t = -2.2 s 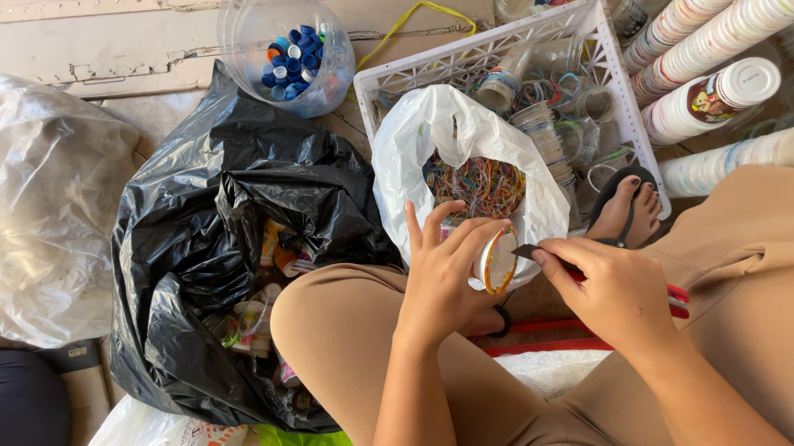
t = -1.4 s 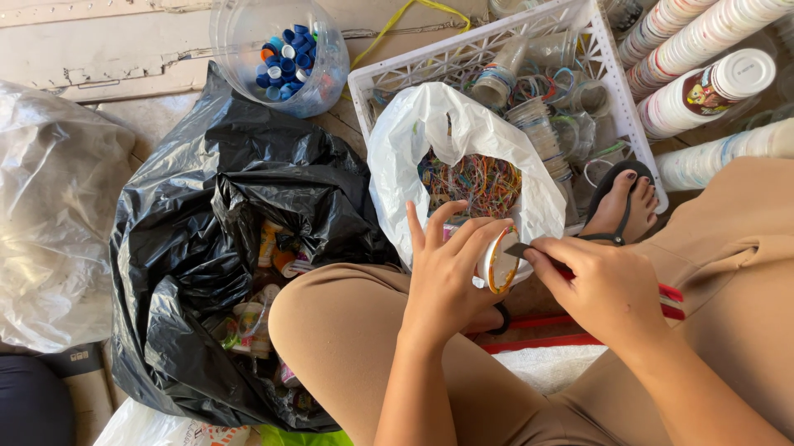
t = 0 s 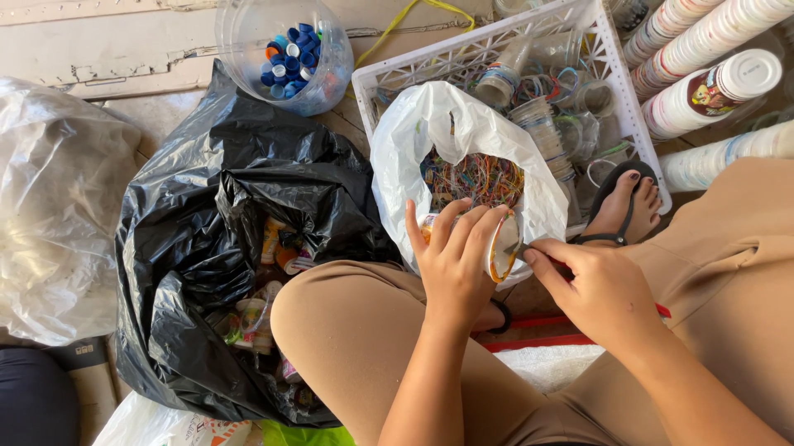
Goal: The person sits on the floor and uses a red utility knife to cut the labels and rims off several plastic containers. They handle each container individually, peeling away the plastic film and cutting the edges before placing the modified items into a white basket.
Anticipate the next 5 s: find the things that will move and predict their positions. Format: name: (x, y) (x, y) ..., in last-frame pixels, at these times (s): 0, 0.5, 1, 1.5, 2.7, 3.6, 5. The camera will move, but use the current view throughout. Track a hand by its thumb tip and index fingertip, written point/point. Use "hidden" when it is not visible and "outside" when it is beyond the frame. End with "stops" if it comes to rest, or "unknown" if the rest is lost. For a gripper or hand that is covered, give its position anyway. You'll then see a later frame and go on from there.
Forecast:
red utility knife: (577, 273) (568, 273) (546, 284) (557, 304) (585, 300) (601, 254) (710, 272)
small orange-labelled plastic cup: (481, 244) (483, 239) (480, 234) (472, 224) (504, 223) (393, 217) (516, 352)
left hand: (495, 233)/(501, 203) (496, 228)/(497, 203) (491, 214)/(493, 193) (478, 205)/(479, 185) (524, 214)/(528, 206) (427, 202)/(380, 190) (508, 384)/(526, 361)
right hand: (535, 260)/(532, 252) (531, 259)/(532, 257) (522, 250)/(527, 282) (525, 254)/(531, 289) (609, 219)/(597, 255) (552, 198)/(564, 208) (557, 301)/(599, 302)

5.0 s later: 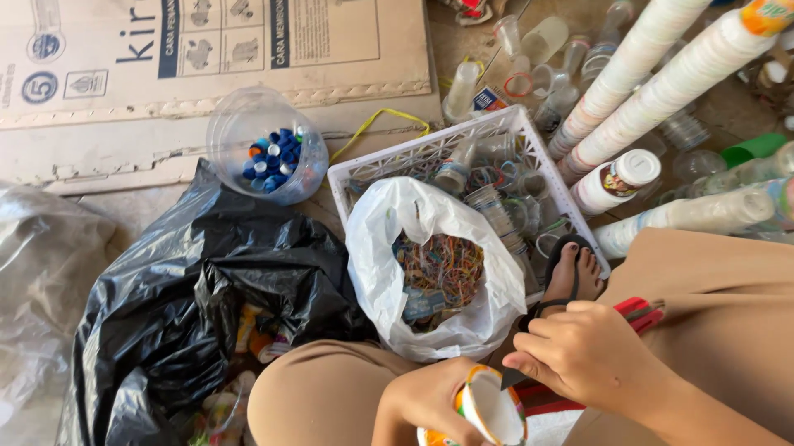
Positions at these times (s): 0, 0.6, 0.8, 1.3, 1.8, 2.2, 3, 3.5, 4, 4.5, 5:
red utility knife: (614, 322) (608, 323) (604, 327) (615, 335) (613, 339) (613, 341) (584, 353) (581, 351) (544, 322) (538, 311) (576, 328)
small orange-labelled plastic cup: (478, 411) (476, 416) (475, 414) (469, 405) (466, 401) (466, 399) (466, 394) (468, 390) (464, 374) (460, 374) (461, 381)
left hand: (472, 443)/(488, 420) outside/(488, 438) outside/(485, 436) (477, 442)/(485, 425) (477, 438)/(479, 409) (480, 436)/(478, 404) (474, 433)/(477, 402) (480, 428)/(480, 397) (473, 413)/(477, 375) (477, 408)/(476, 379) (473, 416)/(473, 387)
right hand: (505, 357)/(539, 356) (505, 347)/(533, 354) (496, 349)/(522, 355) (504, 348)/(536, 356) (501, 350)/(531, 358) (503, 346)/(532, 356) (495, 374)/(536, 368) (499, 370)/(543, 368) (498, 324)/(547, 334) (510, 324)/(505, 303) (487, 337)/(514, 344)

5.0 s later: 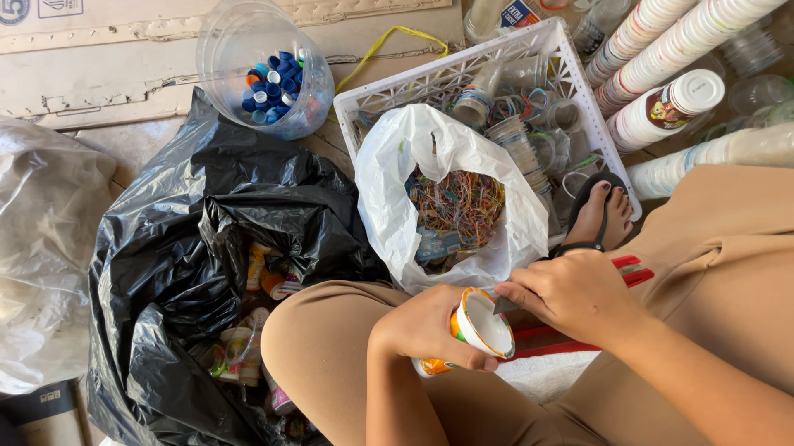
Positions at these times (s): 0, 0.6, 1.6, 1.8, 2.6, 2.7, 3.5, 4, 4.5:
red utility knife: (602, 278) (609, 278) (598, 285) (598, 290) (571, 297) (570, 296) (558, 309) (598, 297) (588, 269)
small orange-labelled plastic cup: (471, 331) (468, 329) (472, 319) (471, 317) (472, 308) (474, 307) (482, 297) (437, 252) (436, 247)
left hand: (483, 367)/(484, 336) (482, 367)/(481, 330) (491, 359)/(481, 325) (489, 358)/(478, 323) (488, 354)/(480, 316) (489, 353)/(481, 315) (496, 330)/(474, 294) (460, 271)/(433, 244) (459, 268)/(431, 240)
right hand: (501, 286)/(530, 292) (499, 286)/(532, 289) (492, 285)/(526, 296) (497, 281)/(532, 302) (499, 286)/(532, 316) (501, 281)/(532, 320) (526, 267)/(560, 306) (551, 230)/(557, 246) (556, 227)/(548, 198)

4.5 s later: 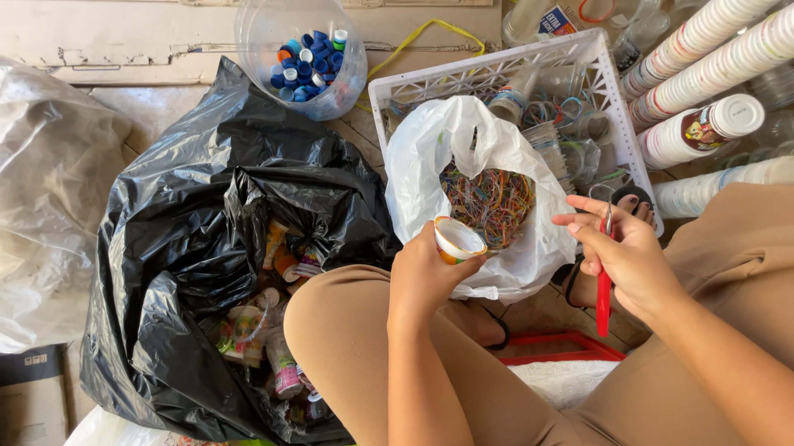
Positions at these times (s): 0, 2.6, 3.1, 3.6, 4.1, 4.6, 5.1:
red utility knife: (604, 275) hidden hidden (703, 63) outside outside (677, 89)
small orange-labelled plastic cup: (457, 243) hidden hidden hidden outside stops
white plastic cup with brown label: hidden (333, 325) (317, 328) (225, 306) (209, 429) (273, 368) (575, 127)
left hand: (479, 265)/(451, 235) (312, 356)/(296, 376) (326, 324)/(306, 345) (195, 377)/(242, 284) outside/(246, 371) outside/(300, 317) (558, 135)/(593, 121)

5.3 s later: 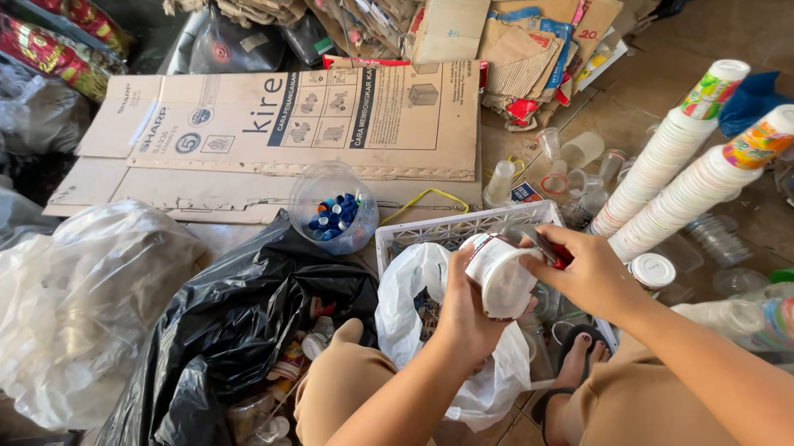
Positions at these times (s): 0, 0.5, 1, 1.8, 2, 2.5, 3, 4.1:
red utility knife: (550, 250) (522, 251) (530, 263) (523, 349) (531, 354) (531, 354) (607, 345) (580, 328)
white plastic cup with brown label: (500, 274) (484, 276) (504, 299) (482, 284) (486, 289) (483, 285) (496, 291) (478, 286)
left hand: (468, 244)/(505, 248) (454, 248)/(480, 251) (472, 276)/(503, 274) (440, 266)/(480, 257) (444, 270)/(485, 263) (447, 265)/(484, 259) (454, 265)/(490, 261) (435, 261)/(463, 258)
right hand: (525, 261)/(530, 250) (500, 267)/(524, 263) (511, 281)/(530, 265) (512, 360)/(481, 297) (523, 364)/(482, 312) (526, 365)/(478, 317) (537, 367)/(500, 296) (535, 350)/(487, 303)

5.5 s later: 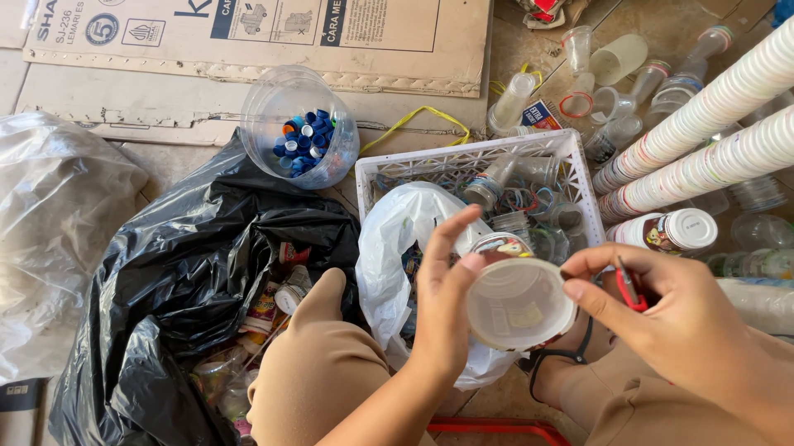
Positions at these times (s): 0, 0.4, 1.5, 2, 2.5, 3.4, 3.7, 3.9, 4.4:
red utility knife: (630, 289) (637, 324) (584, 312) (584, 316) (581, 316) (616, 301) (629, 295) (615, 296) (622, 307)
white plastic cup with brown label: (514, 291) (527, 331) (534, 353) (537, 353) (536, 350) (515, 327) (513, 322) (509, 317) (505, 300)
left hand: (473, 265)/(478, 215) (522, 269)/(550, 279) (541, 289)/(555, 302) (543, 292)/(552, 305) (540, 287)/(552, 299) (520, 270)/(527, 277) (517, 265)/(519, 273) (514, 262)/(514, 269) (494, 242)/(498, 256)
right hand: (579, 296)/(575, 281) (627, 277)/(578, 299) (581, 288)/(580, 320) (581, 292)/(574, 326) (583, 293)/(577, 326) (593, 282)/(586, 325) (564, 311)/(568, 304) (561, 300)/(562, 299) (567, 302)/(564, 308)

